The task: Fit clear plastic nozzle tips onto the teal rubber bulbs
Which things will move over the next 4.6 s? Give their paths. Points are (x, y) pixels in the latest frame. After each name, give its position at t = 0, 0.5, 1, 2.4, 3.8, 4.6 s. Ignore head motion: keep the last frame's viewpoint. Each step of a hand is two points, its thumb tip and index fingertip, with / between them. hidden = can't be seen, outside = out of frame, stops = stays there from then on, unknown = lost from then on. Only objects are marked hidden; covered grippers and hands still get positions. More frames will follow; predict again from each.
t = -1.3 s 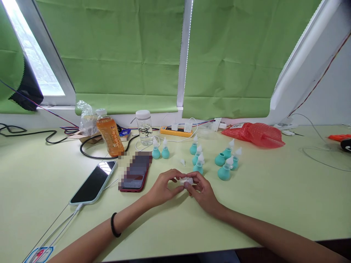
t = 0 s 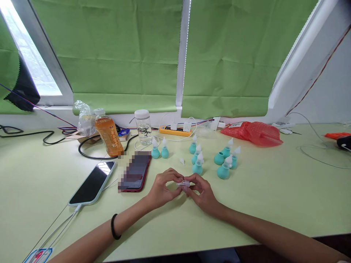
clear plastic nozzle tip: (185, 184) (184, 186) (181, 181) (171, 169) (177, 180) (177, 180)
teal rubber bulb: (219, 159) (219, 159) (219, 159) (213, 145) (190, 184) (190, 182)
left hand: (184, 187)/(186, 183) (184, 189)/(185, 185) (183, 185)/(183, 178) (174, 171)/(173, 164) (177, 182)/(178, 180) (181, 186)/(180, 178)
right hand: (185, 188)/(186, 184) (185, 190)/(185, 185) (193, 182)/(192, 169) (219, 142)/(211, 141) (185, 185)/(185, 181) (181, 187)/(184, 181)

